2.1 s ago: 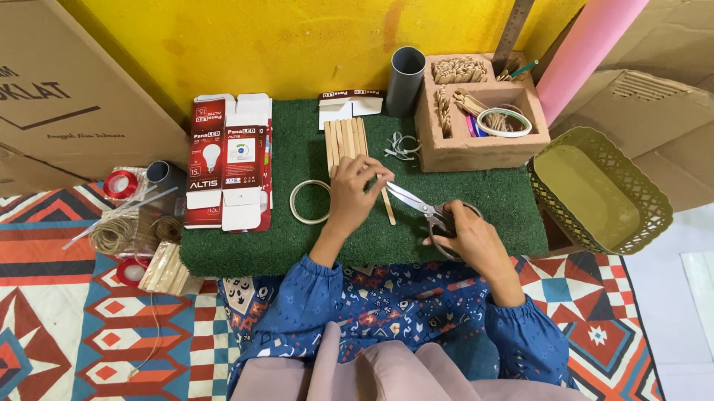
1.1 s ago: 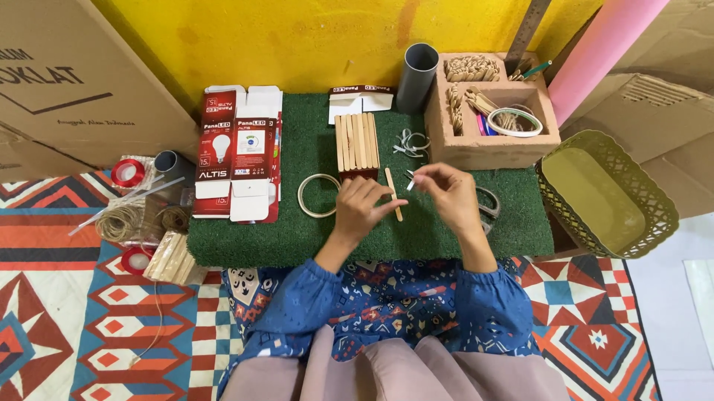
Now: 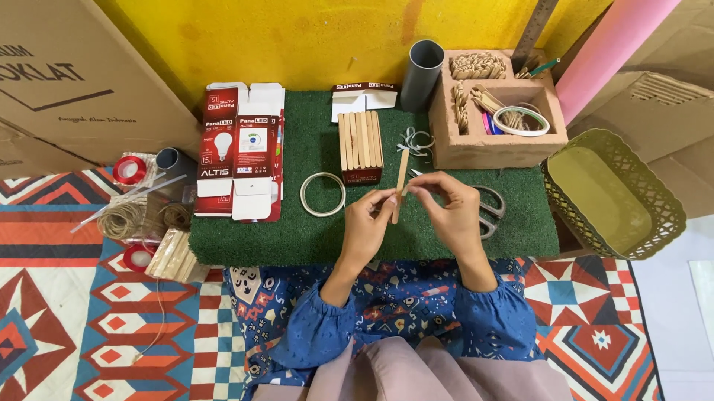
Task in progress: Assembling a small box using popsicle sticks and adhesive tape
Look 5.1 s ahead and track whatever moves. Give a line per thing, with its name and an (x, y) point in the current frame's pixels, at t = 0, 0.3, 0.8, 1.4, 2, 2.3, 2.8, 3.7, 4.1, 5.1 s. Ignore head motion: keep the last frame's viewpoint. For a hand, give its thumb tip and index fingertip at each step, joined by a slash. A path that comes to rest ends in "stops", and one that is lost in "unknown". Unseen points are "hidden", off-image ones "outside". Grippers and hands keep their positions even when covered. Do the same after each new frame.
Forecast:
left hand: (393, 198)/(401, 193) (394, 203)/(403, 193) (395, 207)/(406, 195) (399, 202)/(408, 195) (401, 210)/(410, 206) (400, 210)/(410, 206) (401, 211)/(409, 212) (396, 206)/(400, 198) (394, 206)/(395, 190) (392, 208)/(396, 192)
right hand: (411, 189)/(411, 183) (406, 195)/(405, 188) (406, 195)/(404, 192) (408, 196)/(411, 181) (401, 201)/(435, 164) (409, 193)/(433, 163) (406, 195)/(429, 165) (415, 187)/(421, 178) (404, 195)/(403, 189) (402, 194)/(401, 194)

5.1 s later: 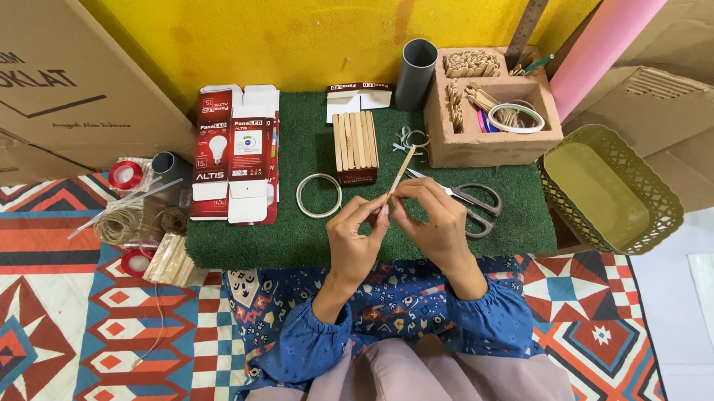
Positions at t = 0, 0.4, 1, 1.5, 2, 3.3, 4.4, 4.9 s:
wooden popsicle stick: (395, 183) (395, 183) (396, 182) (396, 182) (392, 181) (375, 163) (422, 149) (383, 177)
small red box covered with popsicle sticks: (355, 147) (355, 147) (355, 147) (355, 147) (355, 147) (355, 147) (376, 148) (380, 171)
left hand: (386, 207)/(390, 191) (384, 207)/(388, 190) (386, 207)/(391, 191) (387, 206)/(391, 192) (385, 202)/(387, 188) (374, 186)/(374, 178) (381, 153)/(348, 120) (375, 190)/(350, 147)
right hand: (395, 192)/(394, 193) (397, 194)/(392, 195) (396, 197)/(393, 198) (402, 195)/(397, 198) (393, 193)/(397, 192) (391, 143)/(387, 140) (418, 168)/(421, 159) (385, 194)/(389, 186)

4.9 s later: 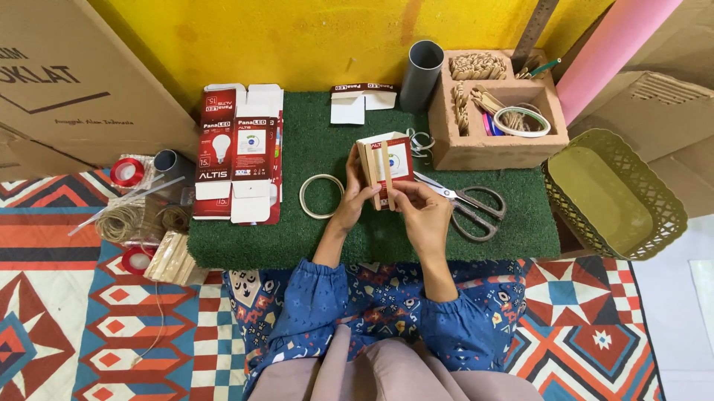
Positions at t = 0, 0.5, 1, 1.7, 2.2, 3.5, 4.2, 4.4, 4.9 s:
left hand: (380, 188)/(355, 145) (382, 188)/(357, 145) (381, 188)/(357, 145) (380, 188)/(357, 144) (380, 189)/(358, 145) (381, 196)/(368, 144) (386, 199)/(371, 146) (387, 201)/(370, 147) (385, 194)/(367, 142)
right hand: (390, 192)/(394, 185) (388, 193)/(387, 186) (387, 194)/(385, 182) (387, 196)/(383, 184) (387, 194)/(384, 181) (386, 178)/(379, 146) (386, 188)/(371, 147) (386, 189)/(371, 146) (383, 190)/(377, 124)

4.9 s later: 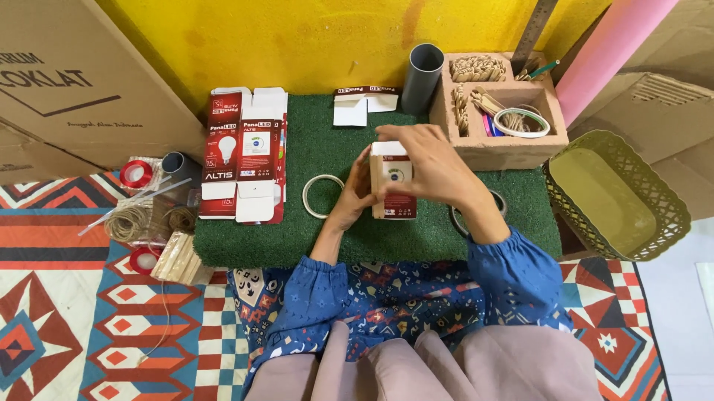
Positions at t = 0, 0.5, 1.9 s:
small red box covered with popsicle sticks: (394, 180) (385, 178) (388, 166)
left hand: (387, 199)/(369, 147) (376, 187)/(363, 149) (377, 200)/(367, 142)
right hand: (384, 195)/(378, 130) (389, 212)/(379, 157) (471, 129)/(472, 124)

